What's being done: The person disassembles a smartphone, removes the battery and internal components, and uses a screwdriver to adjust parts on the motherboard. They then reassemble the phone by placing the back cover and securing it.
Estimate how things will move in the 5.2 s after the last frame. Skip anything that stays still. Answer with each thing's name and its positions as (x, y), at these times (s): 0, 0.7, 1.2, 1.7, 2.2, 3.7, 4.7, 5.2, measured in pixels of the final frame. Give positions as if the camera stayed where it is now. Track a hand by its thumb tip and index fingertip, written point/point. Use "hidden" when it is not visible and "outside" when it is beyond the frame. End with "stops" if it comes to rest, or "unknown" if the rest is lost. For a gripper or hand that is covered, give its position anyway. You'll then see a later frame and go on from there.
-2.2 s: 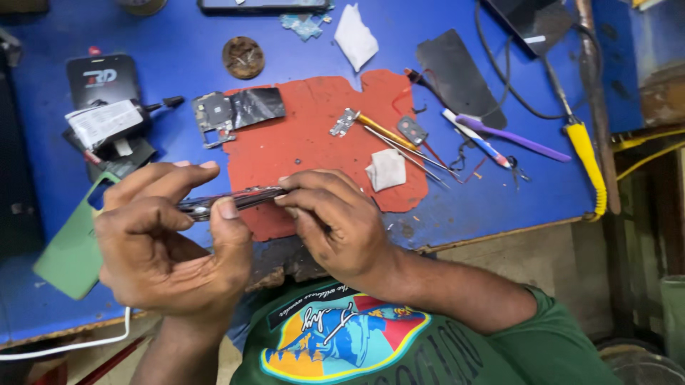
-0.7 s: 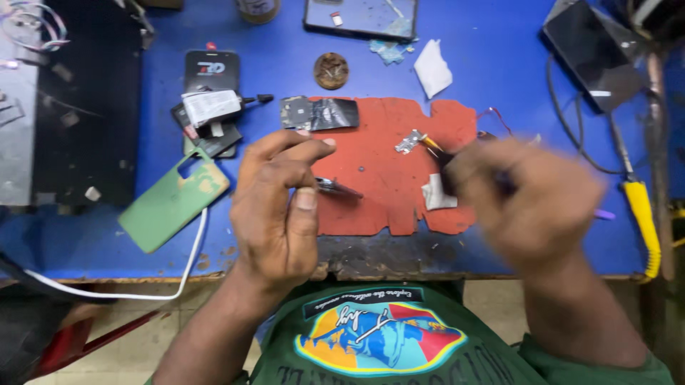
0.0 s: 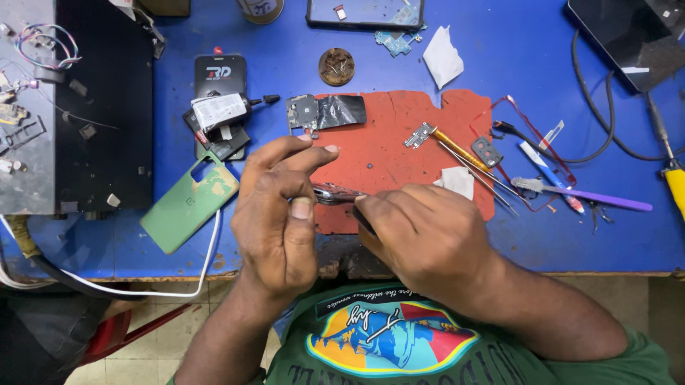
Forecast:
smartphone body (mid-frame): (330, 195) (323, 160) (285, 155) (289, 165) (297, 158) (405, 195) (379, 175) (343, 167)
phone display panel with copper back: (330, 200) (319, 165) (277, 158) (287, 166) (297, 158) hidden (375, 183) (335, 180)
thin black plastic sheet: (365, 220) (364, 195) (364, 180) (393, 206) (406, 233) (461, 180) (408, 198) (415, 188)
left hand: (303, 195)/(309, 192) (346, 157)/(312, 142) (302, 135)/(257, 138) (187, 142)/(236, 104) (230, 138)/(315, 128) (415, 204)/(424, 121) (402, 176)/(382, 151) (369, 173)/(338, 147)
right hand: (367, 224)/(368, 204) (386, 194)/(368, 156) (357, 193)/(362, 167) (370, 220)/(364, 189) (380, 222)/(374, 192) (457, 199)/(456, 141) (401, 206)/(399, 143) (389, 221)/(380, 180)

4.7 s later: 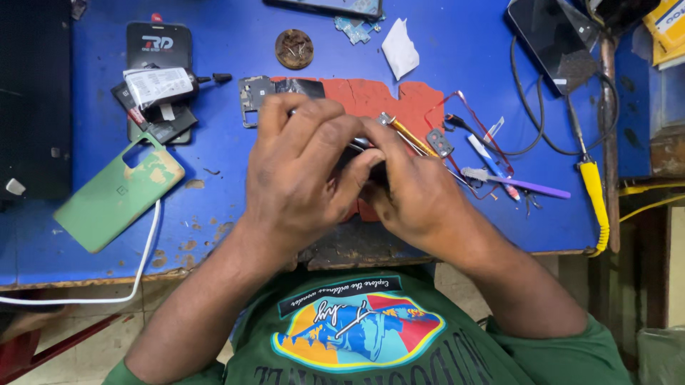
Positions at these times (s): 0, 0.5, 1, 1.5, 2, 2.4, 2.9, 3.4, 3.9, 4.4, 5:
smartphone body (mid-frame): (353, 150) (319, 140) (318, 135) (302, 161) (296, 173) (314, 191) (367, 165) (374, 164) (306, 176) (348, 148) (345, 154)
phone display panel with copper back: (349, 158) (310, 154) (310, 164) (280, 198) (268, 222) (288, 221) (296, 190) (372, 161) (307, 170) (361, 155) (366, 168)
thin black plastic sheet: (377, 176) (382, 167) (387, 159) (391, 151) (424, 144) stops
left hand: (375, 152)/(357, 125) (343, 148)/(315, 117) (337, 165)/(325, 112) (311, 218)/(308, 140) (298, 239)/(304, 169) (319, 255)/(331, 182) (352, 229)/(251, 115) (345, 217)/(303, 125) (260, 200)/(221, 103) (388, 185)/(358, 74) (375, 204)/(333, 94)
right hand: (368, 186)/(368, 121) (354, 204)/(346, 162) (353, 205)/(348, 178) (388, 171)/(389, 125) (345, 200)/(319, 135) (330, 207)/(286, 140) (340, 216)/(347, 125) (351, 213)/(369, 120) (370, 248)/(347, 136) (352, 219)/(352, 146) (366, 215)/(370, 154)

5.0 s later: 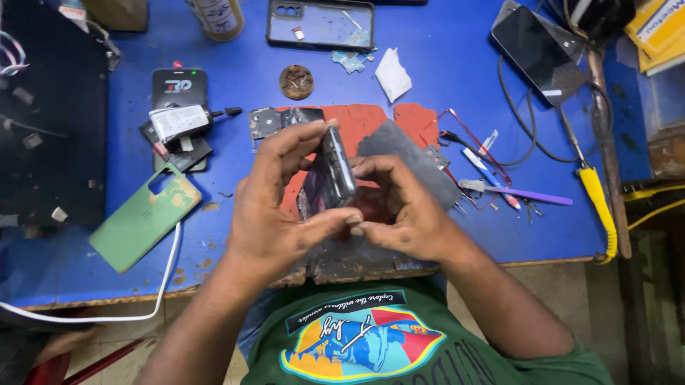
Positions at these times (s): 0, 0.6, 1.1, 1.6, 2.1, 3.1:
smartphone body (mid-frame): (329, 174) (318, 192) (303, 197) (299, 208) (336, 254) (332, 247)
phone display panel with copper back: (353, 187) (384, 194) (380, 184) (412, 174) (404, 122) (433, 99)
left hand: (359, 218)/(315, 124) (355, 235)/(314, 145) (337, 246)/(309, 156) (312, 206)/(312, 137) (324, 192)/(378, 202) (305, 192)/(359, 181)
right hand: (360, 232)/(360, 175) (380, 223)/(375, 174) (399, 223)/(392, 176) (446, 187)/(461, 160) (443, 102)/(447, 73) (470, 90)/(475, 64)

